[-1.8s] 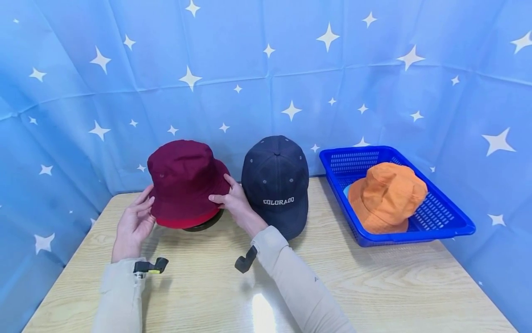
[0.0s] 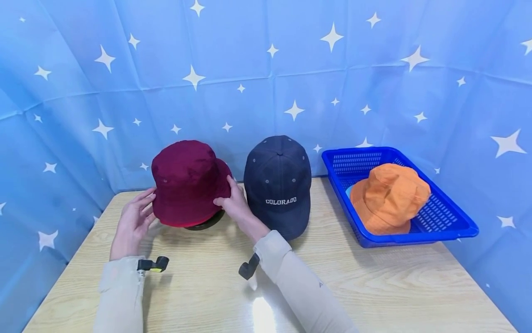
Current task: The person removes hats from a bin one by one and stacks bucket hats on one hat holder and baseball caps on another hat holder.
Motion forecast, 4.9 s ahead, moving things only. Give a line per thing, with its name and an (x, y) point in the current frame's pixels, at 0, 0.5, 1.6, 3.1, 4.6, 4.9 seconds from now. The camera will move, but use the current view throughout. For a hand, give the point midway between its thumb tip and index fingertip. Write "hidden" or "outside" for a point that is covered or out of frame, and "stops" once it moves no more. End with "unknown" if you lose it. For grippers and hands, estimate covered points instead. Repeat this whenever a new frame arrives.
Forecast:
orange bucket hat: (391, 198) (391, 198) (391, 198) (389, 198) (410, 182) (403, 180)
left hand: (159, 192) (157, 193) (212, 173) (356, 217) (359, 216) (360, 217)
right hand: (227, 187) (226, 191) (289, 184) (411, 180) (459, 148) (452, 143)

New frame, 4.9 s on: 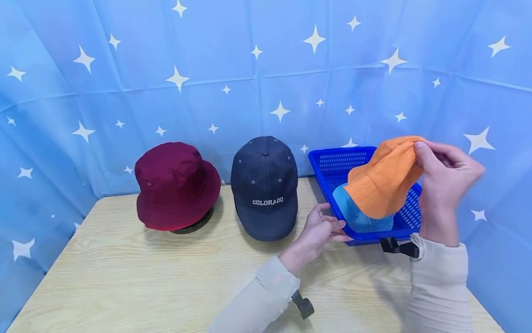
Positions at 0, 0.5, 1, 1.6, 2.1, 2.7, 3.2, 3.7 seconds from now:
orange bucket hat: (385, 177) (369, 186) (360, 191) (361, 188) (361, 188) (367, 181) (368, 171) hidden
left hand: (346, 214) (339, 210) (326, 195) (329, 192) (329, 193) (333, 187) (325, 176) unknown
right hand: (429, 140) (395, 153) (379, 168) (415, 159) (409, 175) (412, 167) unknown

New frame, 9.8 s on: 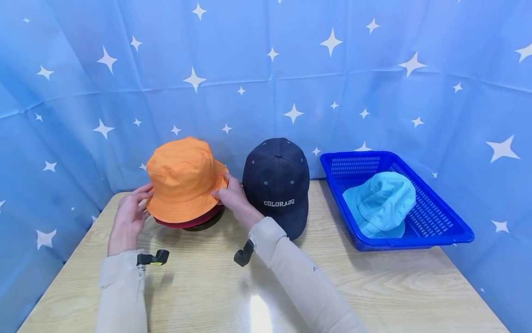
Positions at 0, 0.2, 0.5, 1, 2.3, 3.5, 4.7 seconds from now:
light blue bucket hat: (382, 203) (382, 203) (382, 203) (382, 203) (382, 203) (379, 204) (383, 186)
left hand: (160, 186) (160, 184) (156, 180) (159, 163) (343, 229) (353, 216) (357, 220)
right hand: (224, 182) (225, 184) (225, 186) (230, 199) (400, 168) (409, 185) (426, 163)

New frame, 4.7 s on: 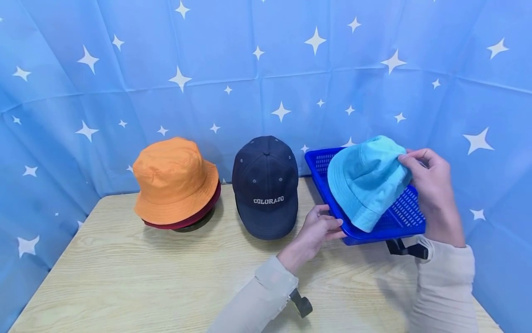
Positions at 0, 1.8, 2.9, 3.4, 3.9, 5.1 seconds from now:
light blue bucket hat: (368, 180) (347, 202) (358, 181) (334, 169) (276, 169) (178, 149)
left hand: (345, 215) (324, 205) (323, 182) (293, 174) (240, 171) (130, 159)
right hand: (408, 156) (371, 186) unknown

